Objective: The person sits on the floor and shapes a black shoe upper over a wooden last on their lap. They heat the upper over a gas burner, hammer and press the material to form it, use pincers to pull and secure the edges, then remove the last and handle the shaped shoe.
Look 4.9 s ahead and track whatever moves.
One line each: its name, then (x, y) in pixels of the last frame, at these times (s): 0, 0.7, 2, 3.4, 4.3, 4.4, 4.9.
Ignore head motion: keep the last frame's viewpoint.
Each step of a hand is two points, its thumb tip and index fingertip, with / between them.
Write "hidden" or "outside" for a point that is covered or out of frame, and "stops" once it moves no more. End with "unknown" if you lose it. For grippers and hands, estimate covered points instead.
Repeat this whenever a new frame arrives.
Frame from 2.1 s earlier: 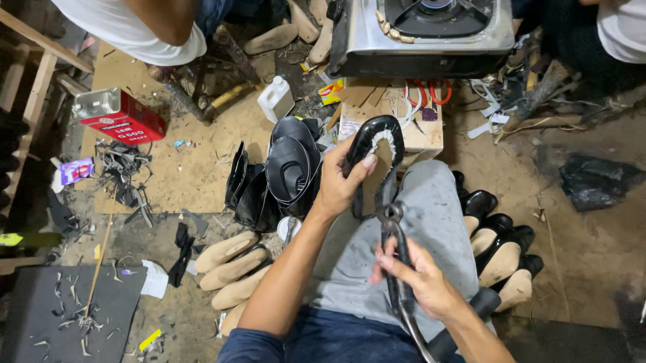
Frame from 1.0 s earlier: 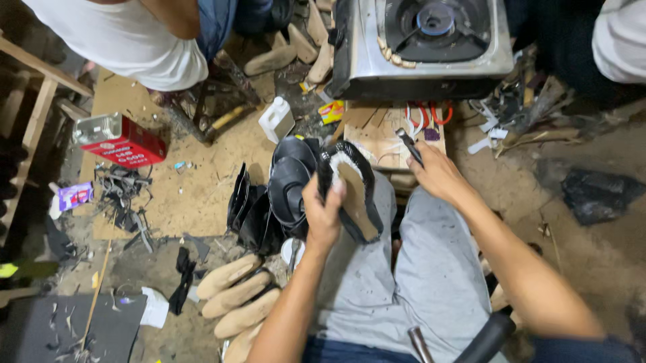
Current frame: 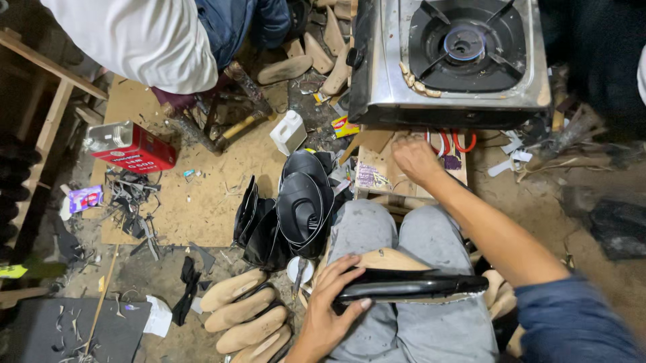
black shoe on a wooden last: (409, 281) (418, 274) (417, 273) (423, 278) (422, 279) (432, 297) (454, 39)
black metal pincers: (424, 163) (438, 173) stops
tan cardboard strip: hidden (485, 7) (472, 26) (377, 217) (487, 157) (511, 190) (430, 228)
left hand: (368, 304)/(362, 270) (378, 275)/(360, 253) (377, 272)/(361, 251) (362, 258)/(359, 227) (367, 287)/(364, 270) (382, 310)/(386, 280) (434, 78)/(417, 51)
right hand: (400, 151)/(400, 148) (506, 29)/(507, 30) (497, 52)/(502, 59) (401, 177)/(395, 172) (546, 191)/(530, 180) (560, 222)/(545, 213) (472, 261)/(461, 253)

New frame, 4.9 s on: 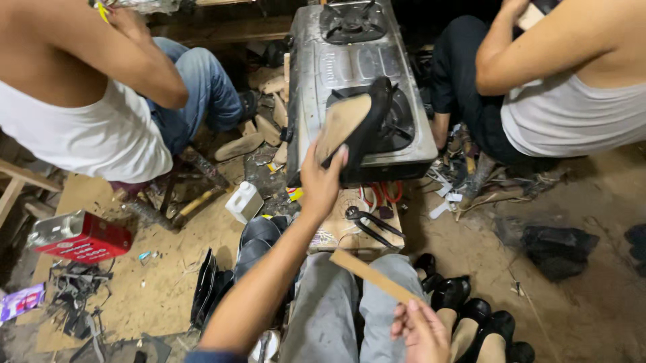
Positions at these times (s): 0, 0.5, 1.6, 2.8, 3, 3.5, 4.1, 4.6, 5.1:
black shoe on a wooden last: (353, 123) (372, 88) (346, 274) (359, 269) (362, 267) (362, 264) (362, 263) (357, 264) (365, 268)
tan cardboard strip: (376, 278) (368, 291) (355, 192) (357, 266) (359, 263) (357, 260) (351, 260) (355, 261) (362, 264)
black-handled hammer: hidden hidden outside outside outside (372, 302) (387, 307) (416, 295) (457, 327)
left hand: (344, 152)/(329, 132) (369, 111)/(355, 88) (311, 275)/(298, 264) (322, 262)/(312, 252) (325, 260)/(316, 251) stops
right hand: (416, 304)/(406, 298) (407, 309)/(398, 305) (400, 201)/(392, 208) outside outside (365, 302)/(372, 300) (377, 306)/(383, 307) (408, 305)/(414, 313) (431, 305)/(431, 309)

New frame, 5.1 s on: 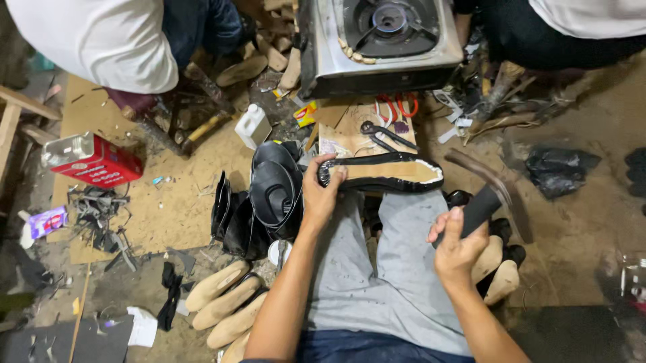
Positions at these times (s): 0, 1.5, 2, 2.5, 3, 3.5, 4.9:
black shoe on a wooden last: (382, 173) (383, 174) (387, 176) (403, 176) (449, 228) (512, 223) hidden
tan cardboard strip: (378, 170) (378, 171) (379, 173) (398, 171) hidden hidden hidden
black-handled hammer: (474, 212) (607, 252) (457, 240) (450, 331) (447, 335) stops
left hand: (344, 167)/(335, 156) (314, 161)/(334, 158) (326, 163)/(330, 157) (382, 201)/(364, 149) (418, 255)/(430, 231) (351, 223)/(344, 194) (353, 222)/(345, 196)
right hand: (447, 201)/(445, 206) (640, 253)/(565, 226) (444, 249)/(451, 254) (472, 263)/(471, 270) (413, 278)/(425, 250) (514, 229)/(515, 224) (469, 208)/(466, 198)

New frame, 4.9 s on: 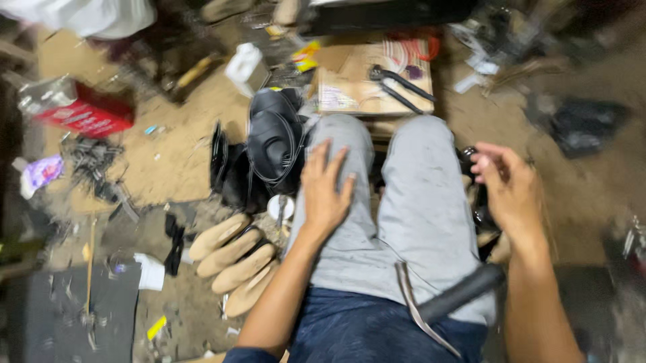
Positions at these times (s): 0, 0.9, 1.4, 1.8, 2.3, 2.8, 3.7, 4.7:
bare wooden shoe last: hidden (297, 217) (297, 217) (297, 217) (297, 217) (301, 212) (276, 188) (370, 181)
left hand: (354, 176)/(345, 147) (282, 273)/(277, 270) (246, 283)/(246, 275) (266, 316)/(263, 324) (288, 265)/(282, 259) (315, 228)/(291, 215) (286, 238)/(263, 204) (438, 185)/(431, 140)
right hand: (481, 162)/(478, 151) (377, 198)/(377, 182) (385, 189)/(386, 170) (395, 183)/(398, 168) (406, 187)/(410, 166) (418, 194)/(417, 173) (377, 172)/(369, 162) (443, 175)/(462, 138)

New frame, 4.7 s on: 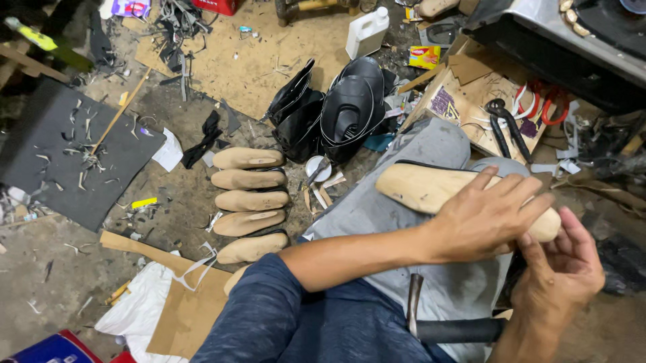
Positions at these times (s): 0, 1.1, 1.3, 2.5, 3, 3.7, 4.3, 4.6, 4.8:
bare wooden shoe last: (459, 197) (487, 207) (494, 217) (486, 216) stops
stack of black shoe uppers: (291, 91) (291, 91) (291, 91) (282, 109) (241, 108) (256, 112) (259, 107) stops
stack of glossy black shoe uppers: (301, 127) (301, 127) (301, 127) (306, 124) (269, 127) (286, 116) (285, 111) (279, 115) (277, 121)
left hand: (518, 238)/(550, 195) (399, 171)/(403, 158) (342, 178)/(338, 158) (306, 141)/(291, 126) (274, 135)/(252, 119) (285, 134)/(282, 114) (301, 137)/(283, 116) (269, 122)/(272, 123) (253, 128)/(259, 125)
right hand: (521, 232)/(561, 212) (558, 238)/(558, 234) (579, 257)/(576, 244) (565, 227)/(549, 219) (563, 234)/(552, 228) stops

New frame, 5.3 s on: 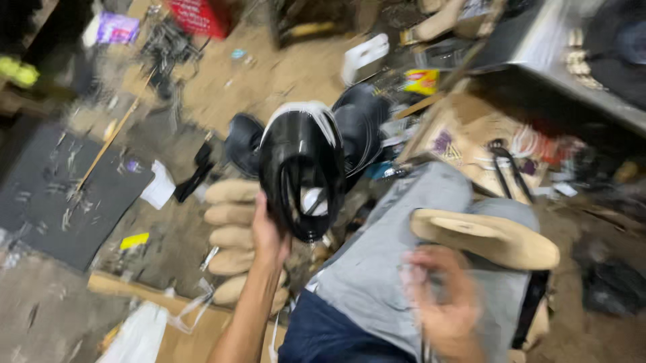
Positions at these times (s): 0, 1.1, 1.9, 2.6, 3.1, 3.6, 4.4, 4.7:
stack of glossy black shoe uppers: (301, 171) (339, 220) (327, 245) (261, 175) (313, 194) (313, 194) hidden hidden
single black shoe upper: hidden (359, 229) (358, 255) outside (586, 276) (531, 300) outside outside
left hand: (260, 193)/(278, 181) (330, 253)/(337, 212) (329, 277)/(344, 243) (301, 186)/(288, 180) (425, 253)/(437, 222) (428, 268)/(441, 258) outside outside
right hand: (429, 284)/(436, 259) (406, 294)/(425, 276) (423, 318)/(439, 312) outside (525, 304)/(545, 295) (611, 326)/(625, 307) (441, 280)/(449, 265) (437, 282)/(442, 269)

